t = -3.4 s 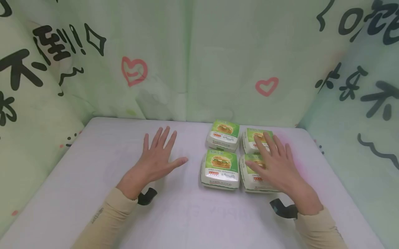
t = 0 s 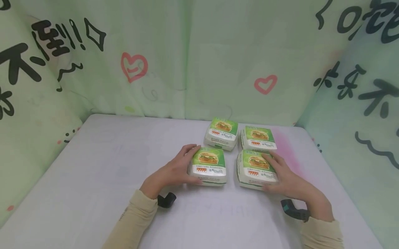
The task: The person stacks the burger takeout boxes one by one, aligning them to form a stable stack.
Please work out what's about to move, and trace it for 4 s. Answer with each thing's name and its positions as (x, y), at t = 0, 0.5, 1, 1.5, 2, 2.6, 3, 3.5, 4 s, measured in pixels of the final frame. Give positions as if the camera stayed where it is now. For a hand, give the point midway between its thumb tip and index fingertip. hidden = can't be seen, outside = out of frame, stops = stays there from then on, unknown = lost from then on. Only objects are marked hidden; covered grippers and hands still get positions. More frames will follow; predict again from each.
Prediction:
green and white burger box: (208, 166) (206, 167) (206, 167) (206, 168) (204, 168) (203, 169) (198, 171) (203, 176) (204, 178)
green and white burger box: (257, 170) (256, 170) (255, 169) (250, 161) (242, 156) (228, 156) (221, 157) (215, 156) (211, 155)
right hand: (265, 169) (264, 168) (263, 166) (260, 160) (251, 156) (238, 155) (232, 157) (227, 157) (223, 157)

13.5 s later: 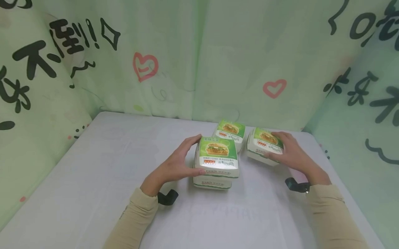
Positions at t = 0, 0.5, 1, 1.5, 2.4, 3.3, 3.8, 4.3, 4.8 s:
green and white burger box: (217, 158) (217, 158) (217, 157) hidden hidden (217, 162) (217, 169) stops
green and white burger box: (265, 146) (264, 141) (262, 139) (258, 135) (251, 134) (234, 138) (225, 141) (224, 142) (222, 143)
right hand: (271, 142) (270, 138) (268, 137) (265, 135) (259, 133) (244, 138) (235, 140) stops

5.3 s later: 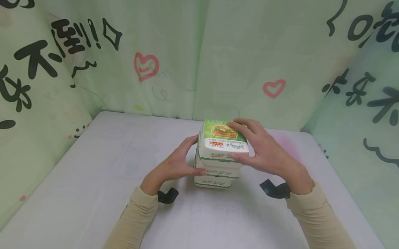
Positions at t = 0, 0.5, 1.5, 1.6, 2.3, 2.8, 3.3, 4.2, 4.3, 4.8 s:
left hand: (211, 152) (210, 152) (201, 147) (200, 145) (207, 137) (210, 135) (214, 136) stops
right hand: (234, 140) (234, 139) (239, 136) (242, 135) (257, 125) (250, 131) (243, 132) stops

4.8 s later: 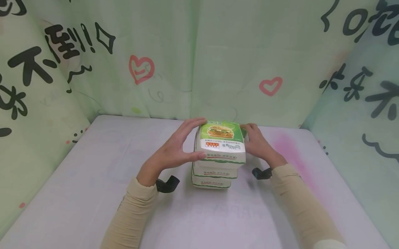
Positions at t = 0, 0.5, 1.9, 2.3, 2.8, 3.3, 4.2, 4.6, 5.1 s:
green and white burger box: (243, 133) (240, 130) (251, 119) (254, 113) (256, 105) (253, 101) (242, 107) (235, 112) (228, 118)
right hand: (241, 135) (248, 131) (263, 117) (267, 111) (270, 102) (266, 98) (257, 105) (252, 109) (245, 114)

